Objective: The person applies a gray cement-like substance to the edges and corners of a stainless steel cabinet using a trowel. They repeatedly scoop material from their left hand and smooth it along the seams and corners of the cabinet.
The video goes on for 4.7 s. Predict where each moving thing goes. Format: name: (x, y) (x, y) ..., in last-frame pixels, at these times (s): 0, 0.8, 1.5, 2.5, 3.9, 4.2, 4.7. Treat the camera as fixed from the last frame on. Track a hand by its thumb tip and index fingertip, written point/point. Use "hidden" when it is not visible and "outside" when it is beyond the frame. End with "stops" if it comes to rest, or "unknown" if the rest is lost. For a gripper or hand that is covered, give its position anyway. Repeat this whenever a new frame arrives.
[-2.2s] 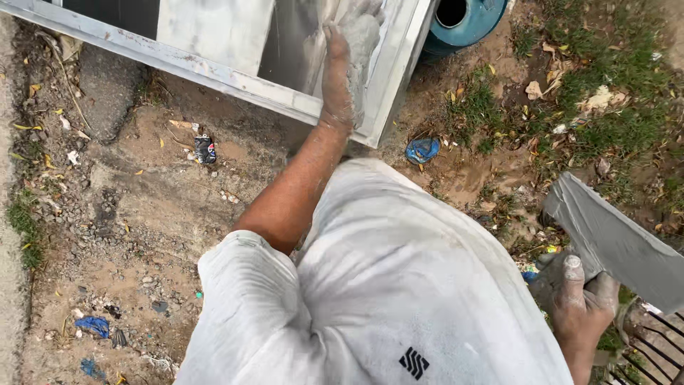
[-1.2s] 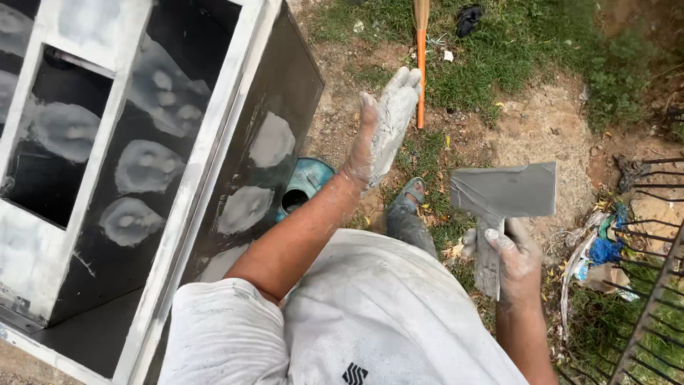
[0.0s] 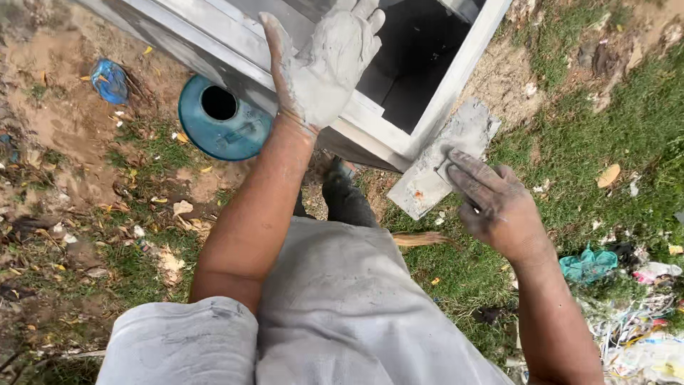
wide metal putty trowel: (446, 160) (435, 160) (449, 163) (470, 89) (458, 109) (406, 178) (402, 198)
lump of gray putty: (337, 51) (333, 61) (339, 57) (374, 67) (315, 33) stops
left hand: (264, 24)/(355, 3) (278, 61)/(320, 20) (281, 60)/(333, 14) (302, 36)/(398, 15) outside/(354, 1) outside outside
right hand: (460, 204)/(448, 178) (462, 197)/(445, 172) (469, 193)/(450, 167) (496, 121)/(479, 98) (459, 134)/(461, 151) (408, 207)/(411, 217) (388, 246)/(406, 201)

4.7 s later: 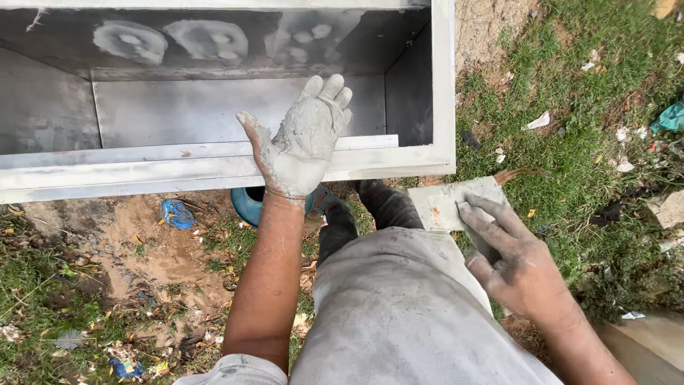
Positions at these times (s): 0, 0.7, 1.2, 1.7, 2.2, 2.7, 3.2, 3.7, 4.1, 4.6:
wide metal putty trowel: (460, 206) (444, 163) (428, 181) (431, 172) (402, 167) (391, 174) (403, 172) (406, 164) (413, 174) (260, 135)
lump of gray putty: (310, 128) (307, 124) (268, 147) (271, 141) (272, 140) (272, 142) (269, 137) (268, 134) (261, 123) (164, 192)
left hand: (237, 114)/(320, 76) (238, 101)/(322, 84) (192, 107)/(295, 109) (196, 101)/(299, 107) (202, 103)/(299, 104) (204, 104)/(300, 104) (201, 102)/(299, 100) (202, 103)/(298, 101) (185, 93)/(286, 75) (99, 207)/(146, 141)
right hand: (472, 254)/(464, 208) (424, 207)/(433, 169) (413, 229)/(422, 187) (418, 227)/(423, 187) (388, 216)/(394, 179) (379, 225)/(384, 185) (392, 225)/(398, 182) (398, 217)/(405, 180) (425, 235)/(426, 192) (282, 155)/(288, 138)

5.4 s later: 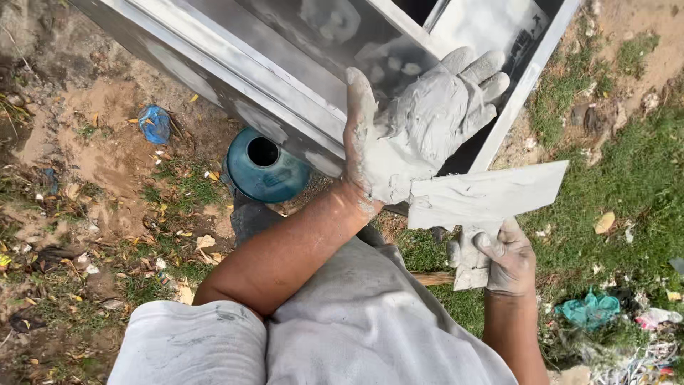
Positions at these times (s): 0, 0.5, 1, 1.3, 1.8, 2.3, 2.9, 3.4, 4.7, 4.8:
wide metal putty trowel: (483, 201) (354, 87) (460, 141) (387, 85) (511, 90) (488, 94) (432, 138) (406, 146) (477, 157) (453, 170)
lump of gray putty: (430, 114) (298, 201) (309, 195) (335, 226) (294, 214) (404, 262) (445, 290) (494, 290) (500, 288) (499, 286)
left hand: (340, 62)/(460, 55) (209, 235)/(279, 139) (235, 217)/(301, 136) (258, 255)/(324, 167) (232, 234)/(292, 156) (369, 313)/(367, 225) (432, 347)/(402, 265) (501, 343)/(448, 277) (501, 331)/(455, 278) (499, 328)/(454, 277)
right hand: (484, 239)/(489, 203) (382, 117)/(360, 103) (481, 173)/(459, 140) (402, 96)/(383, 71) (546, 138)/(509, 96) (513, 111)/(491, 100) (480, 126)/(451, 145) (455, 118)/(427, 143) (515, 137)/(483, 162) (501, 145)/(471, 168)

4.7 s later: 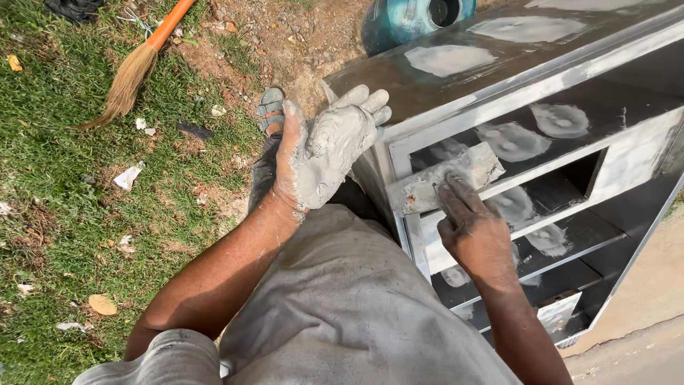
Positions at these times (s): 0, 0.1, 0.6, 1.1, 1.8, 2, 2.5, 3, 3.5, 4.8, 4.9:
wide metal putty trowel: (447, 181) (444, 155) (439, 149) (436, 147) (465, 134) (472, 157) (474, 162) (445, 176) (483, 124) (586, 192) (592, 170)
lump of gray putty: (339, 134) (336, 134) (346, 135) (343, 129) (357, 133) (366, 132) (366, 126) (338, 123) (359, 131) (450, 67) (435, 44)
left hand: (284, 101)/(367, 89) (283, 102)/(365, 89) (294, 100)/(375, 87) (295, 97)/(375, 88) (313, 98)/(391, 91) (322, 98)/(399, 91) (322, 95)/(397, 85) (284, 93)/(363, 74) (312, 98)/(385, 84) outside/(492, 50) outside/(472, 41)
right hand: (446, 217)/(440, 184) (441, 204)/(439, 171) (436, 196)/(435, 163) (434, 196)/(431, 166) (459, 183)/(461, 154) (471, 184)/(473, 155) (467, 198)/(469, 173) (449, 207)/(441, 179) (483, 171)/(481, 136) (555, 188)/(563, 188) (553, 164)/(561, 166)

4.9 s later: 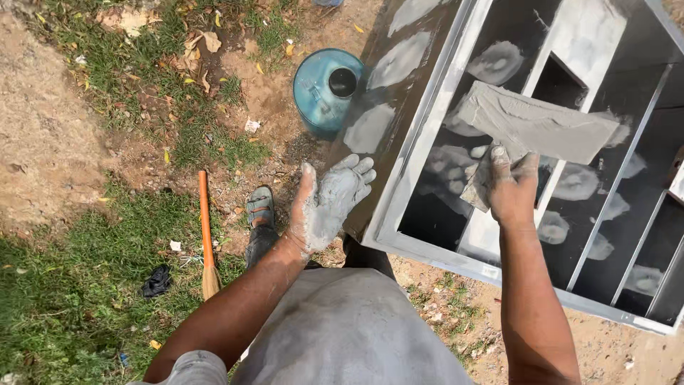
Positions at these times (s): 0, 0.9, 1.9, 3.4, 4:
wide metal putty trowel: (528, 130) (466, 139) (442, 173) (382, 340) (375, 278)
lump of gray putty: (337, 189) (281, 208) (304, 220) (351, 188) (265, 191)
left hand: (302, 165)/(357, 158) (256, 177)/(305, 177) (283, 191)/(315, 183) (351, 173)/(357, 163) (256, 159)/(282, 147)
right hand: (497, 151)/(505, 144) (440, 166)/(461, 156) (418, 196)/(427, 194) (355, 336)/(358, 317) (344, 302)/(348, 296)

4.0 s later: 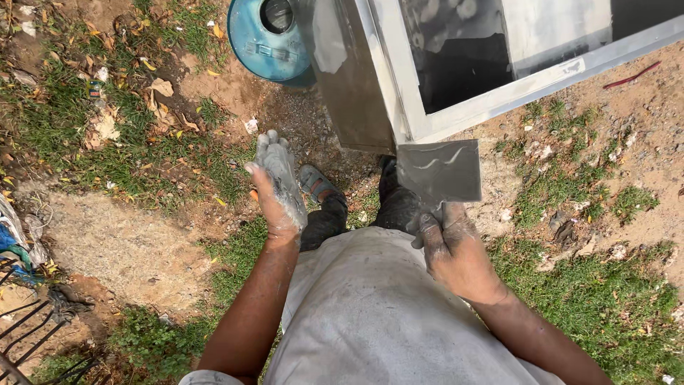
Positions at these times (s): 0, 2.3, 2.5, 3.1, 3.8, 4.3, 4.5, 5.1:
wide metal putty trowel: (438, 179) outside outside outside outside outside outside outside
lump of gray putty: (282, 182) hidden outside outside outside outside outside outside
left hand: (246, 165)/(264, 132) outside outside outside outside outside outside outside
right hand: (424, 224)/(424, 215) outside outside outside outside outside outside outside

